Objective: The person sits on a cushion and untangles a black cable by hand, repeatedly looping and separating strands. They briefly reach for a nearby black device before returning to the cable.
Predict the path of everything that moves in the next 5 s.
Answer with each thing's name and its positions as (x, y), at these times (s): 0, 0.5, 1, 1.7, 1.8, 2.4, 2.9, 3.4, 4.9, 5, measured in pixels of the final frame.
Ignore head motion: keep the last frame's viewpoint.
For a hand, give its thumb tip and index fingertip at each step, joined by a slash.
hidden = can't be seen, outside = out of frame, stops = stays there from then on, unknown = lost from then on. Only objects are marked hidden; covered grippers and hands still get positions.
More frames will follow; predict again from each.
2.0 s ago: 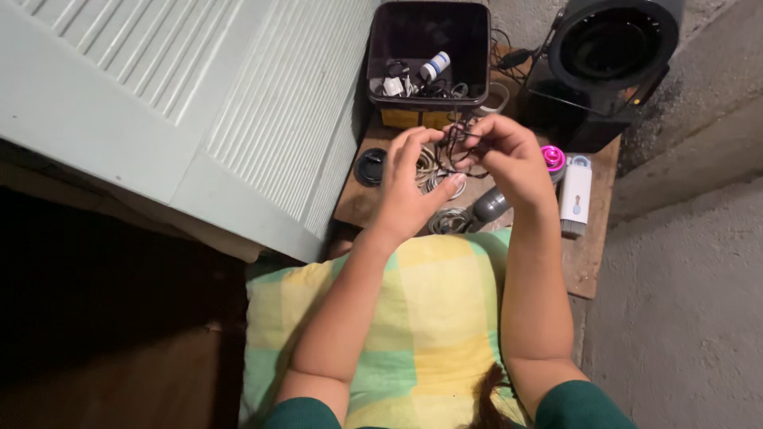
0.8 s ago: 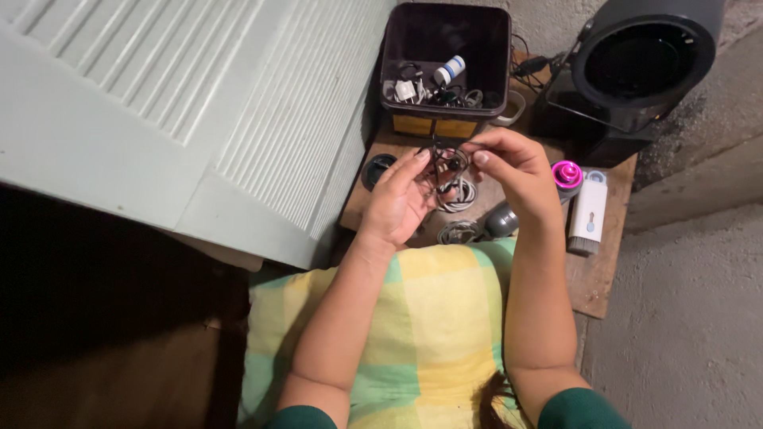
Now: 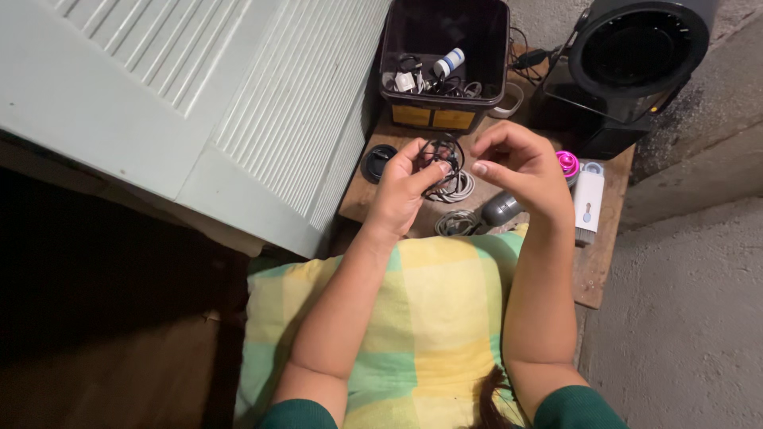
tangled black earphone cable: (441, 158) (461, 159) (467, 171) (461, 164) (461, 164) (451, 145) (453, 148) (449, 148) (456, 154) (451, 154)
left hand: (445, 165)/(442, 153) (444, 162)/(444, 151) (456, 172)/(449, 167) (459, 167)/(447, 176) (456, 166)/(447, 173) (451, 164)/(453, 152) (453, 159)/(451, 148) (449, 157)/(446, 135) (445, 152)/(449, 130) (443, 153)/(444, 126)
right hand: (476, 168)/(479, 152) (466, 170)/(480, 160) (478, 154)/(470, 142) (483, 138)/(482, 124) (483, 138)/(481, 125) (460, 163)/(470, 150) (465, 158)/(466, 142) (465, 165)/(462, 147) (458, 159)/(466, 129) (457, 165)/(461, 131)

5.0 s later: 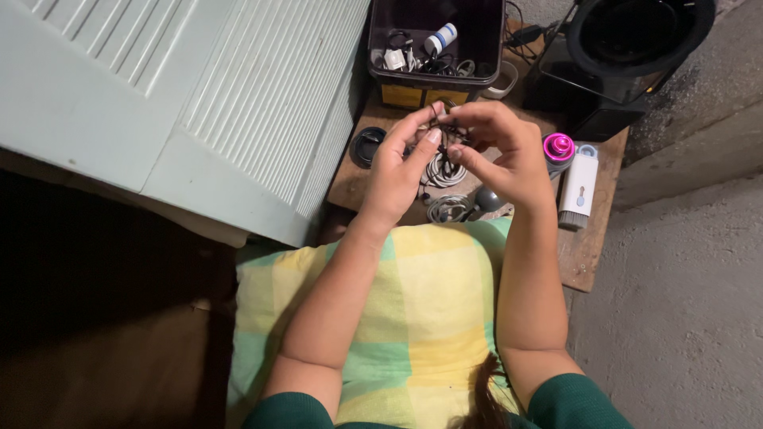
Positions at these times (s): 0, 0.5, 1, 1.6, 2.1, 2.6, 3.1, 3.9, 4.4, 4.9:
tangled black earphone cable: (446, 138) (438, 125) (444, 127) (428, 131) (449, 137) (459, 152) (459, 149) (492, 140) (472, 152) (458, 153)
left hand: (437, 137)/(439, 109) (447, 141)/(433, 97) (441, 142)/(427, 93) (419, 144)/(393, 79) (431, 150)/(382, 79) (456, 159)/(456, 133) (420, 151)/(425, 123) (424, 144)/(408, 122) (456, 158)/(450, 133) (446, 150)/(443, 138)
right hand: (451, 150)/(457, 113) (444, 156)/(446, 124) (439, 165)/(462, 137) (461, 149)/(483, 150) (497, 138)/(500, 122) (480, 133)/(485, 124) (524, 117)/(517, 101) (561, 100)/(573, 76) (506, 120)/(496, 108) (487, 123)/(481, 116)

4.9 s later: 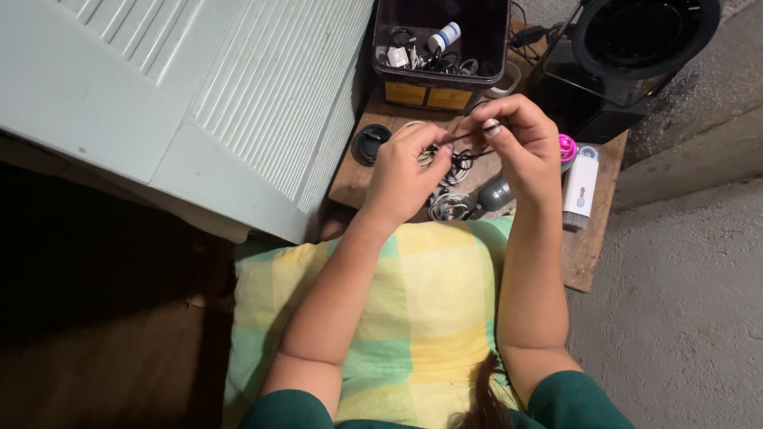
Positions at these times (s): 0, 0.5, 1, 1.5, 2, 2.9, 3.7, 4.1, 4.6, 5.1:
tangled black earphone cable: (460, 153) (444, 142) (441, 148) (444, 147) (443, 145) (450, 138) (459, 136) (440, 142) stops
left hand: (448, 150)/(445, 138) (424, 131)/(424, 125) (421, 125)/(430, 128) (421, 126)/(433, 138) (414, 120)/(428, 138) (458, 154)/(450, 144) (437, 134)/(429, 148) (431, 125)/(436, 136) (443, 141)/(436, 136) (450, 149)/(431, 85)
right hand: (490, 124)/(484, 116) (484, 133)/(472, 112) (443, 170)/(465, 155) (439, 176)/(451, 135) (440, 166)/(459, 136) (461, 148)/(461, 133) (551, 96)/(539, 94) (456, 141)/(468, 108) (447, 158)/(446, 129) (449, 177)/(452, 154)

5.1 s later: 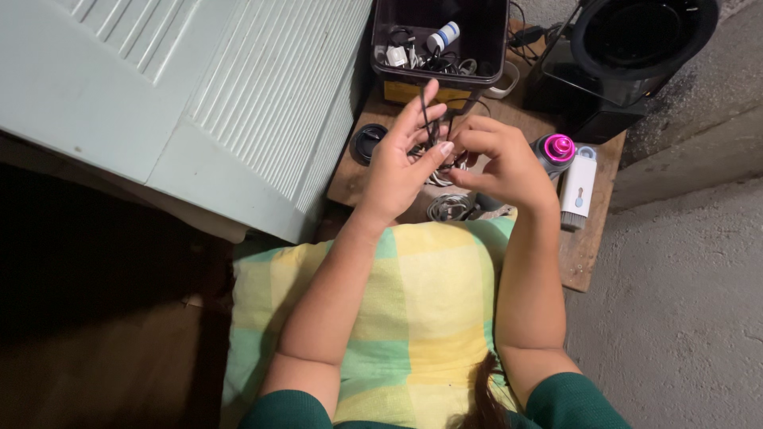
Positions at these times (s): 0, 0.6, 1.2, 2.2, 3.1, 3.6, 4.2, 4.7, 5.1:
tangled black earphone cable: (441, 136) (439, 132) (439, 134) (443, 119) (448, 124) (451, 126) (445, 146) (447, 142) (444, 139)
left hand: (450, 149)/(431, 84) (438, 142)/(436, 120) (439, 134)/(430, 138) (425, 121)/(425, 122) (412, 124)/(425, 134) (413, 131)/(427, 126) (447, 154)/(458, 109) (440, 147)/(428, 103) (432, 127)/(432, 122)
right hand: (448, 177)/(452, 153) (466, 139)/(472, 128) (457, 149)/(464, 126) (465, 131)/(474, 116) (483, 133)/(477, 134) (496, 125)/(487, 112) (453, 145)/(454, 124) (512, 111)/(491, 116) (473, 120)/(468, 112)

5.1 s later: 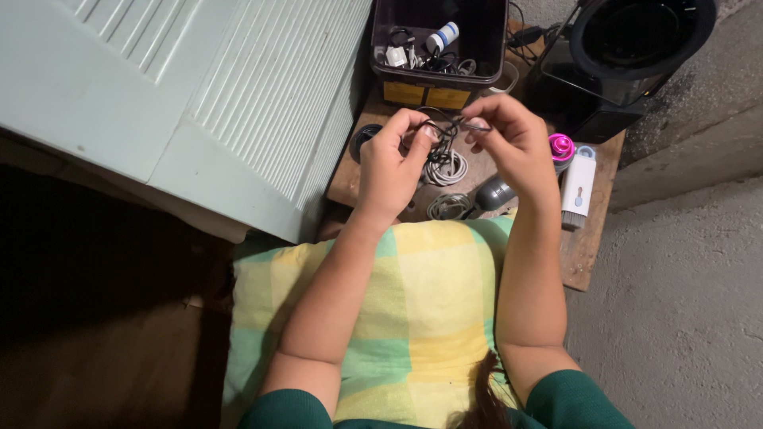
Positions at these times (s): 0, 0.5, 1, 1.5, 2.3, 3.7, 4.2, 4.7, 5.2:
tangled black earphone cable: (444, 138) (433, 157) (444, 145) (484, 124) (443, 127) (464, 140) (448, 133) (457, 142) (476, 132)
left hand: (432, 127)/(432, 122) (430, 128)/(419, 111) (442, 140)/(436, 108) (448, 146)/(442, 127) (436, 132)/(426, 137) (435, 148)/(441, 129) (415, 150)/(452, 96) (423, 147)/(456, 93) (429, 126)/(430, 113)
right hand: (472, 119)/(468, 112) (445, 175)/(445, 138) (458, 139)/(462, 133) (512, 104)/(518, 80) (461, 158)/(473, 120) (493, 128)/(520, 107) (464, 136)/(477, 95) (487, 112)/(493, 104) (529, 92)/(537, 88)

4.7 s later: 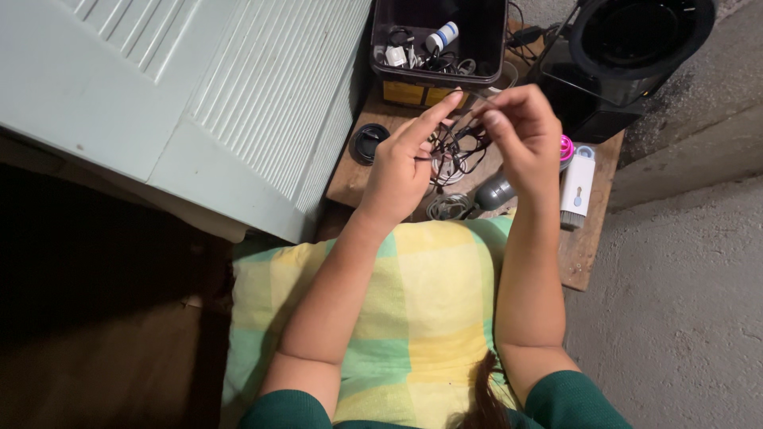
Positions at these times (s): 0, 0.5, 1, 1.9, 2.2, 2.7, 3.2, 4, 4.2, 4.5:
tangled black earphone cable: (458, 143) (476, 132) (464, 130) (443, 144) (471, 137) (465, 126) (457, 130) (441, 138) stops
left hand: (424, 147)/(457, 94) (430, 127)/(431, 114) (409, 115)/(444, 117) (454, 149)/(450, 119) (456, 148)/(450, 134) (422, 131)/(410, 130) (461, 151)/(444, 110) (428, 124)/(425, 135) (438, 130)/(443, 122) (451, 147)/(443, 83)
right hand: (488, 112)/(493, 104) (530, 93)/(537, 89) (526, 92)/(512, 95) (460, 150)/(452, 128) (495, 104)/(497, 100) (580, 92)/(537, 85) (598, 156)/(488, 100) (509, 128)/(510, 93) (488, 141)/(481, 102) (459, 151)/(459, 110)

